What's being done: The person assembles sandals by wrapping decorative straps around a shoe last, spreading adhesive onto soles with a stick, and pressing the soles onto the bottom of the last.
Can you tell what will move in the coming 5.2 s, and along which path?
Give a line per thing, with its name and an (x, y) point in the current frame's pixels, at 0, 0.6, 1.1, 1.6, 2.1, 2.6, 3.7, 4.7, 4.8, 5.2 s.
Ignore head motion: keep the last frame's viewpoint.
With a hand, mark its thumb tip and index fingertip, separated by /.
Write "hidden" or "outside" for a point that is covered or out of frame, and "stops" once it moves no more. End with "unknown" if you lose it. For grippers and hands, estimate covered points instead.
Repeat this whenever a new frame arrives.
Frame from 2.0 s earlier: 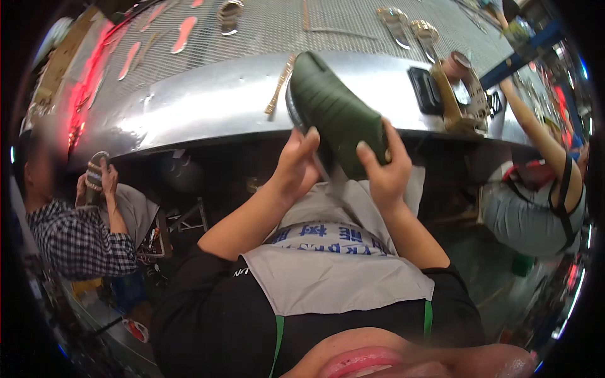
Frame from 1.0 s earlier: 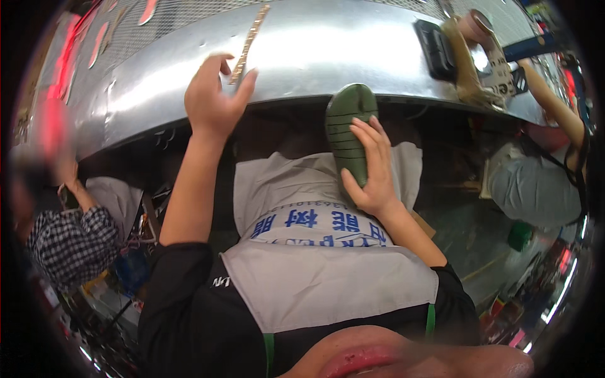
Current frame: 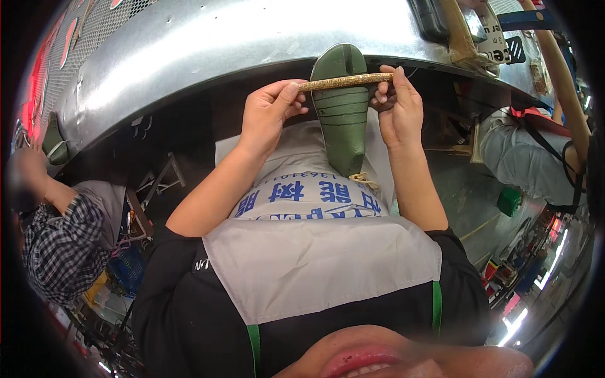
green shoe last: (341, 109) (351, 115) (280, 115) (263, 124) (275, 157) (312, 149) (402, 98) (387, 101) (387, 100) (382, 112)
silver insole with pink underside: hidden (325, 119) (270, 21) (298, 131) (304, 173) (306, 87) hidden hidden hidden hidden
gold glitter strap: (344, 81) (347, 89) (269, 81) (268, 78) (272, 126) (311, 119) (403, 70) (389, 75) (389, 73) (383, 85)
rose-gold glitter strap: outside outside outside outside outside outside outside (327, 7) stops
left hand: (294, 84)/(307, 85) (308, 89)/(320, 94) (218, 56)/(263, 22) (231, 62)/(258, 45) (236, 108)/(270, 86) (306, 64)/(307, 55) outside outside outside outside
right hand: (401, 71)/(381, 70) (378, 74)/(359, 75) (324, 45)/(299, 54) (328, 54)/(299, 59) (300, 94)/(258, 110) (343, 148)/(323, 118) (428, 94)/(393, 82) (421, 93)/(386, 83) (418, 90)/(385, 82) (415, 104)/(377, 97)

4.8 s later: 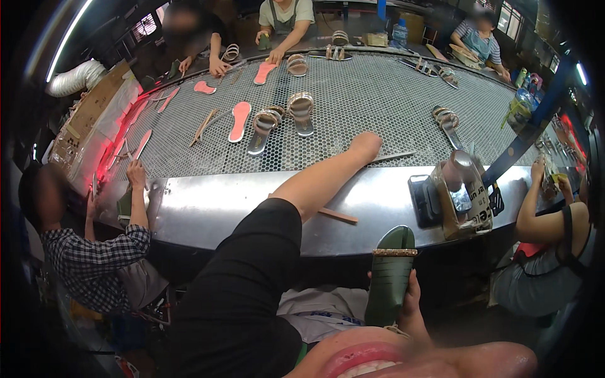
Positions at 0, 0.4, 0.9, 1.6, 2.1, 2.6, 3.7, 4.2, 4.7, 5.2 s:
green shoe last: (390, 276) (386, 285) (379, 277) (392, 277) (392, 271) (346, 302) (346, 302) (346, 302) (354, 307) (336, 302)
silver insole with pink underside: hidden hidden hidden hidden hidden hidden hidden hidden (329, 310) (310, 298)
gold glitter strap: (394, 252) (389, 262) (382, 252) (389, 250) (395, 249) (351, 280) (351, 280) (351, 280) (360, 283) (333, 286)
silver glitter strap: (389, 157) (400, 160) (360, 100) (379, 261) (392, 274) (379, 286) (337, 309) (335, 295) (342, 301) (326, 308)
left hand: (377, 150)/(375, 148) (388, 161)/(386, 159) (336, 122)/(336, 130) (356, 272)/(364, 268) (361, 279)/(361, 283) (340, 280)/(338, 290) (294, 301)/(302, 307) (299, 287)/(309, 290) (312, 295)/(322, 300) (305, 302)/(326, 266)
right hand: (415, 268)/(387, 262) (410, 281)/(380, 274) (400, 269)/(373, 262) (414, 276)/(417, 253) (434, 255)/(422, 256) (419, 277)/(407, 279) (393, 308)/(377, 304) (386, 289)/(372, 288) (377, 295)/(358, 290) (329, 272)/(314, 274)

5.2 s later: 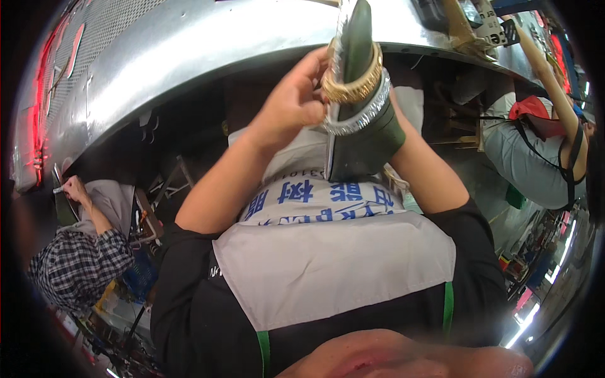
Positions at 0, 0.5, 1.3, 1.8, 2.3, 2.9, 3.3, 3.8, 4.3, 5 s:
green shoe last: (364, 109) (297, 113) (354, 85) (348, 107) (326, 117) (337, 143) (324, 181) (307, 278) (229, 329) (237, 305)
silver insole with pink underside: (333, 104) (348, 126) hidden hidden hidden (287, 175) (249, 217) (258, 313) (233, 344) (241, 321)
gold glitter strap: (354, 87) (277, 57) (348, 48) (344, 76) (324, 82) (337, 75) (326, 142) (310, 264) (206, 320) (206, 298)
silver glitter strap: (364, 115) (299, 94) (354, 69) (346, 96) (327, 107) (336, 109) (322, 181) (310, 278) (218, 329) (222, 310)
rose-gold glitter strap: outside outside outside outside (346, 142) (304, 181) (291, 237) (295, 310) (223, 362) (233, 351)
left hand: (340, 103)/(342, 56) (224, 49)/(267, 27) (327, 20)/(326, 6) (267, 30)/(268, 32) (285, 146)/(279, 159) (288, 156)/(299, 165) (296, 183)/(301, 146) (68, 269)/(59, 178) (178, 309)/(197, 304) (171, 276)/(192, 261)
right hand: (351, 63)/(328, 69) (361, 64)/(331, 71) (395, 83)/(346, 76) (377, 107)/(366, 84) (423, 117)/(396, 116) (329, 131)/(306, 133) (304, 186)/(286, 179) (314, 256)/(289, 255) (244, 330)/(242, 321) (260, 306)/(256, 299)

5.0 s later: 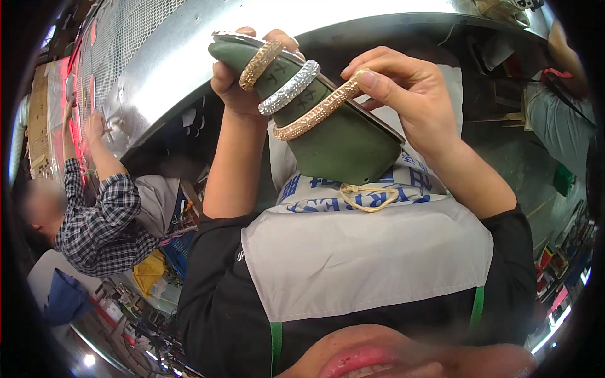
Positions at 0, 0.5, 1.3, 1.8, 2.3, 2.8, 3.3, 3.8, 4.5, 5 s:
green shoe last: (317, 109) (335, 59) (321, 2) outside outside outside outside outside outside outside
silver insole with pink underside: (333, 87) outside outside outside outside outside stops
gold glitter strap: (260, 63) outside outside outside outside outside stops
silver glitter strap: (289, 89) (329, 0) outside outside outside outside stops
rose-gold glitter strap: (319, 112) (338, 28) outside outside outside outside stops
left hand: (205, 72)/(247, 25) outside outside outside outside outside outside outside outside outside
right hand: (365, 75)/(353, 84) (377, 41)/(321, 43) outside outside outside outside outside outside outside outside

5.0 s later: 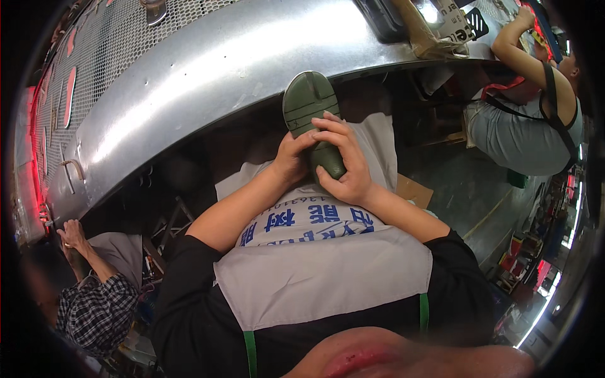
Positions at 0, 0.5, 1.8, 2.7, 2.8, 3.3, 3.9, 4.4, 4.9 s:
green shoe last: (315, 123) (320, 134) (322, 133) (322, 133) (322, 133) (322, 133) (322, 133) (322, 133) (329, 135)
silver insole with pink underside: (285, 104) (310, 84) hidden hidden hidden hidden hidden hidden (301, 148)
gold glitter strap: outside outside (254, 25) (231, 38) (239, 35) (330, 124) (317, 108) (309, 107) (319, 116)
rose-gold glitter strap: hidden hidden (245, 15) (202, 24) (177, 35) (142, 105) stops
left hand: (313, 135)/(329, 117) (284, 156)/(289, 138) (225, 62)/(234, 46) (196, 61)/(197, 48) (166, 72)/(164, 59) (243, 147)/(238, 111) (269, 123)/(280, 120) (263, 120)/(277, 116) (286, 124)/(309, 97)
right hand: (325, 166)/(318, 137) (325, 185)/(314, 141) (301, 104)/(282, 75) (229, 62)/(216, 49) (235, 46)/(235, 44) (354, 94)/(316, 110) (373, 84)/(355, 88) (362, 82)/(344, 87) (330, 81)/(315, 85)

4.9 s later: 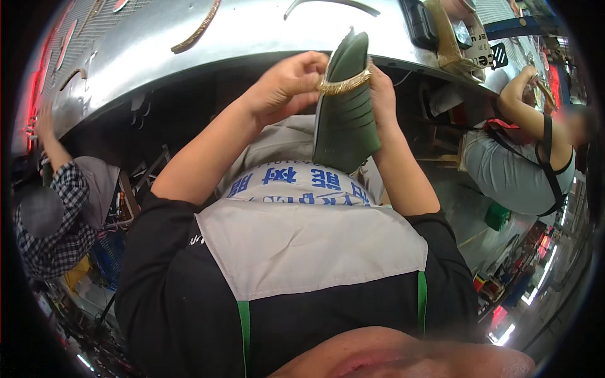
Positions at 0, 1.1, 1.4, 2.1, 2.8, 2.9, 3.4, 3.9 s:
green shoe last: (345, 106) (304, 111) (326, 115) (329, 109) (329, 109) (329, 109) (343, 112) (335, 105)
silver insole with pink underside: (319, 109) (339, 137) hidden hidden hidden hidden (323, 66) (304, 102)
gold glitter strap: (344, 84) (306, 75) (328, 79) (332, 79) (332, 79) (332, 79) (345, 78) (333, 70)
silver glitter strap: (331, 2) (331, 2) (331, 2) (356, 84) (343, 96) (345, 96) (340, 96) (331, 97)
left hand: (323, 76)/(339, 66) (302, 45)/(317, 17) (335, 54)/(343, 38) (303, 87)/(304, 84) (289, 99)/(291, 107) (291, 100)/(294, 108) (301, 95)/(307, 102) (299, 88)/(309, 83)
right hand: (359, 60)/(344, 60) (353, 55)/(320, 49) (377, 83)/(323, 68) (364, 93)/(361, 73) (389, 93)/(376, 91) (391, 94)/(377, 93) (378, 92)/(355, 87) (346, 74)/(319, 74)

